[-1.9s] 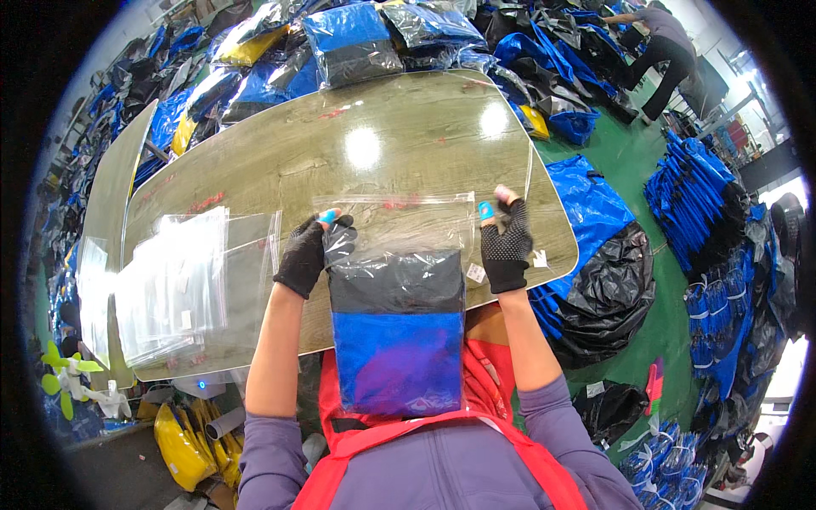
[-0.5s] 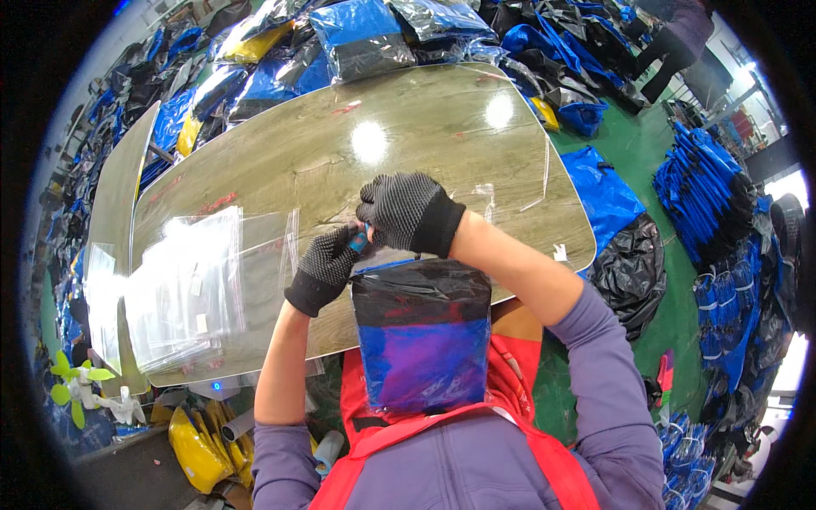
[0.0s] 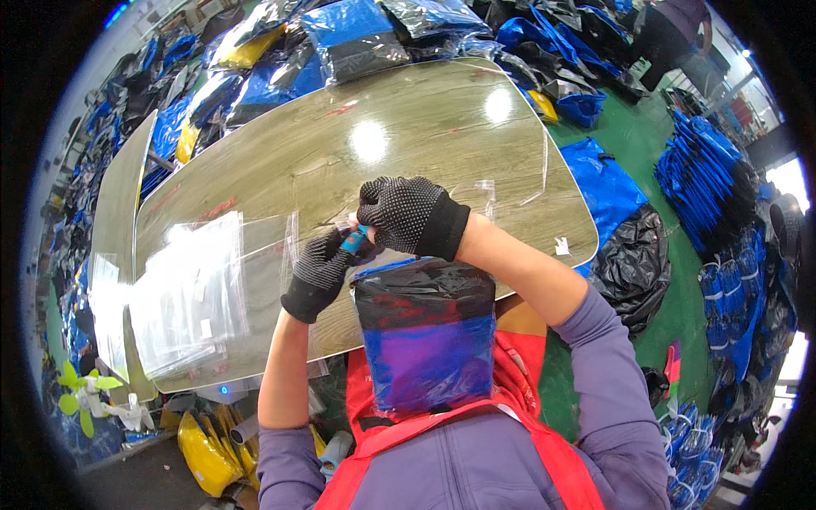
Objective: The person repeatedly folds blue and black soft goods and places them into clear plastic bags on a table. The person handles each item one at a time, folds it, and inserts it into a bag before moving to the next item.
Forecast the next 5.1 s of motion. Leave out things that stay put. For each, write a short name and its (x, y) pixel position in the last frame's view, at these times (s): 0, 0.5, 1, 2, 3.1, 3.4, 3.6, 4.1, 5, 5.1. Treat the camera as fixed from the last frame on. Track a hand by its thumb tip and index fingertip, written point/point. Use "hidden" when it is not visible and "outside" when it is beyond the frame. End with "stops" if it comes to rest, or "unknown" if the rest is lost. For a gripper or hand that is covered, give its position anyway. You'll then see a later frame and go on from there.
folded blue-black bag in clear packaging: (425, 321) (418, 322) (423, 334) outside outside stops
blue and black tarp bag: (615, 229) (615, 229) (615, 229) (590, 225) (467, 242) (477, 231) (466, 233) (427, 217) (394, 223) (421, 230)
left hand: (358, 237)/(371, 235) (325, 221)/(338, 222) (333, 312)/(346, 307) (361, 57)/(345, 41) (311, 182)/(312, 175) (329, 175)/(327, 174) (292, 181)/(292, 171) (351, 250)/(353, 218) (477, 269)/(485, 225) (482, 269)/(494, 230)
right hand: (378, 235)/(372, 223) (493, 160)/(499, 167) (509, 286)/(480, 280) (548, 259)/(547, 254) (496, 324)/(483, 308) (620, 258)/(634, 257) (621, 234)/(628, 227) (638, 245)/(588, 214) (558, 236)/(556, 243) (622, 257)/(612, 270)

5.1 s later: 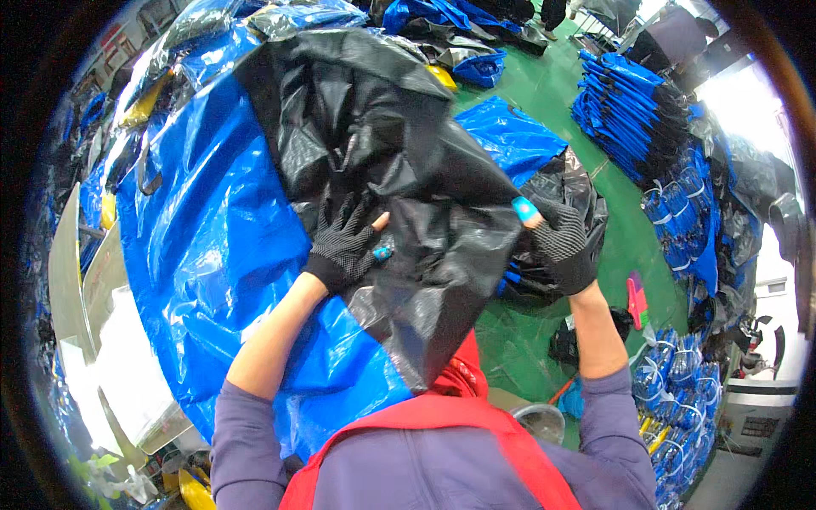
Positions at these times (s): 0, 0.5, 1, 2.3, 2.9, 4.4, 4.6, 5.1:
blue and black tarp bag: (306, 236) (302, 266) (301, 259) (297, 328) (312, 267) (317, 273) (310, 271) (324, 268)
left hand: (382, 256)/(384, 215) (224, 364)/(189, 347) (229, 464)/(195, 447) outside (163, 260)/(164, 256) (174, 289)/(164, 283) (172, 245)/(153, 224) (260, 226)/(252, 197)
right hand: (517, 206)/(513, 222) (376, 234)/(369, 178) (394, 235)/(374, 176) (381, 152)/(393, 118) (366, 188)/(357, 149) (359, 194)/(333, 194) (355, 203)/(337, 190) (352, 169)/(337, 140)

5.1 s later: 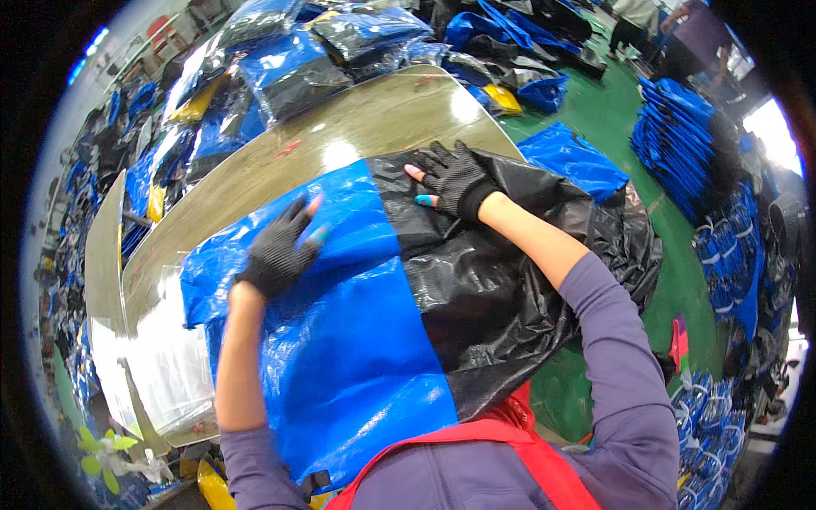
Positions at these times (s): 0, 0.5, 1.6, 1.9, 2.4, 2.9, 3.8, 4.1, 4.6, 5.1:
blue and black tarp bag: (389, 300) (399, 295) (375, 276) (390, 273) (402, 267) (412, 276) (368, 278) (369, 281) (380, 272) (383, 267)
left hand: (325, 252)/(317, 218) (385, 244)/(384, 209) (224, 369)/(223, 364) (226, 344)/(197, 325) (362, 284)/(355, 237) (401, 306)/(422, 278) (224, 371)/(230, 362) (223, 336)/(223, 339) (270, 301)/(253, 267) (438, 263)/(421, 212)
right hand: (424, 198)/(410, 165) (510, 277)/(486, 228) (497, 218)/(504, 208) (496, 239)/(505, 222) (498, 236)/(509, 184) (529, 284)/(533, 258) (469, 187)/(476, 166) (465, 195)/(485, 189) (465, 196)/(478, 193) (483, 197)/(491, 183)

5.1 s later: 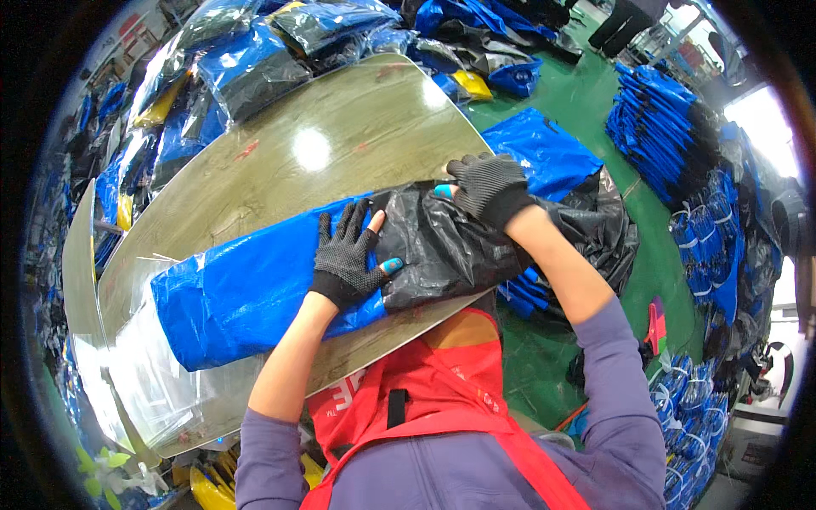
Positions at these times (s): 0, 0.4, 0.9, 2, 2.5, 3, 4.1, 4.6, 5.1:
blue and black tarp bag: (344, 268) (358, 263) (322, 296) (314, 290) (306, 293) (388, 253) (411, 300) (428, 262) (402, 338)
left hand: (400, 262)/(381, 209) (449, 269)/(429, 202) (404, 329)/(414, 284) (188, 320)/(189, 311) (174, 310)/(185, 302) (444, 228)/(415, 208) (388, 264)/(401, 231) (335, 297)/(346, 263) (387, 394)/(365, 381)
right hand: (446, 191)/(454, 176) (548, 220)/(555, 201) (354, 303)/(342, 251) (273, 291)/(274, 250) (301, 319)/(286, 296) (330, 333)/(318, 312) (453, 355)/(460, 308) (480, 285)/(484, 255) (445, 356)/(442, 326)

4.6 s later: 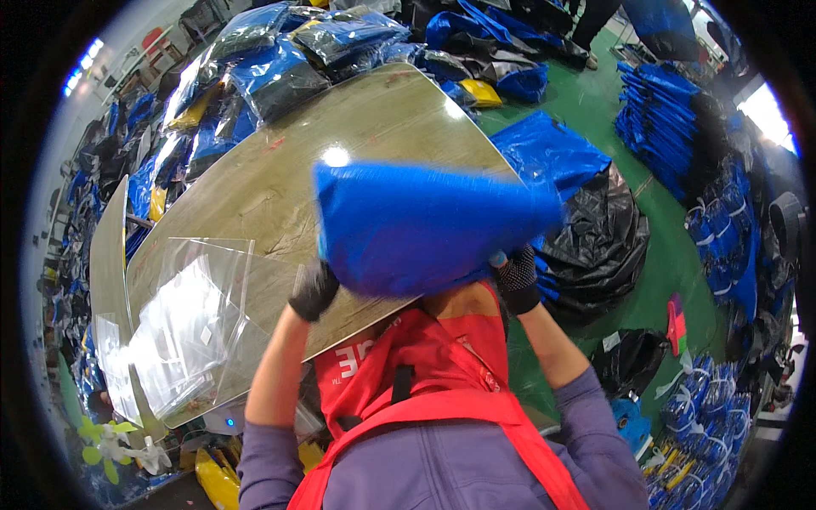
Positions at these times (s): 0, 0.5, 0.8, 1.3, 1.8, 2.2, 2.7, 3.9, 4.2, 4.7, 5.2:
blue and black tarp bag: (427, 229) (408, 308) (415, 309) (440, 296) (418, 310) (353, 338) (332, 359) (339, 357) (347, 355) stops
clear plastic bag: (204, 312) (204, 312) (204, 312) (279, 271) (269, 284) (253, 275) (238, 275) (245, 273) (260, 254) (277, 245) (281, 240)
left hand: (342, 251)/(357, 233) (390, 361)/(372, 353) (385, 327)/(376, 283) (312, 235)/(294, 215) (316, 301)/(310, 294) (295, 300)/(294, 287) (290, 325)/(284, 319) (299, 328)/(286, 306) (310, 324)/(296, 299) (302, 316)/(294, 301) (298, 317)/(297, 307)
right hand: (478, 253)/(482, 227) (446, 324)/(446, 300) (462, 318)/(457, 292) (479, 296)/(475, 275) (449, 294)/(444, 274) (392, 329)/(386, 303) (334, 281)/(336, 289) (330, 273)/(335, 277) (362, 253)/(364, 258) (379, 283)/(386, 277) (389, 272)/(392, 264)

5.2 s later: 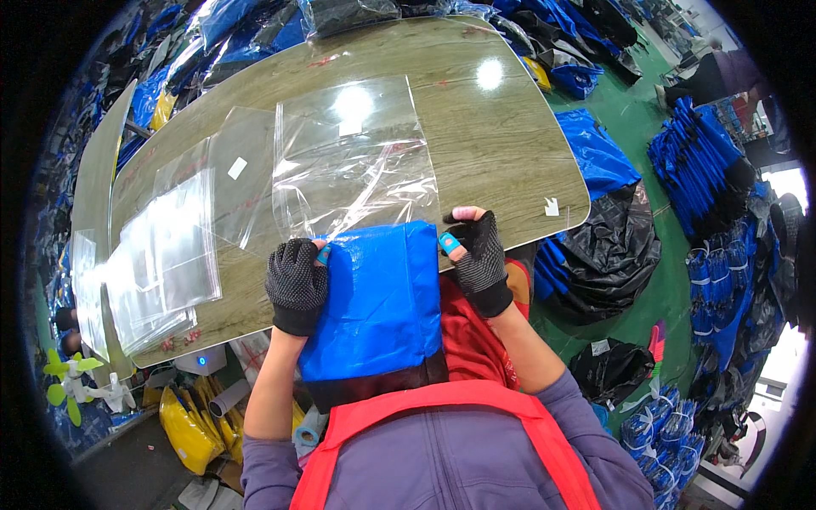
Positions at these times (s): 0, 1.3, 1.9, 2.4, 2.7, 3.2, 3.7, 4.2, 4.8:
blue and black tarp bag: (375, 310) (425, 312) (429, 314) (408, 251) (392, 237) (405, 232) (397, 228) (400, 182) (421, 281)
clear plastic bag: (354, 159) (412, 188) (409, 186) (408, 136) (384, 109) (398, 111) (390, 108) (397, 88) (392, 169)
left hand: (320, 258)/(322, 246) (358, 284)/(347, 277) (343, 306)/(355, 304) (336, 280)/(317, 256) (485, 114)/(495, 65) (444, 143)/(443, 119) (412, 112)/(405, 101) (399, 106)/(389, 89) (373, 299)/(352, 276)
right hand: (445, 229)/(446, 221) (466, 252)/(467, 244) (481, 322)/(474, 290) (461, 245)/(461, 233) (441, 218)/(454, 219) (446, 229)/(469, 239) (470, 93)/(456, 86) (480, 97)/(460, 99) (461, 291)/(452, 275)

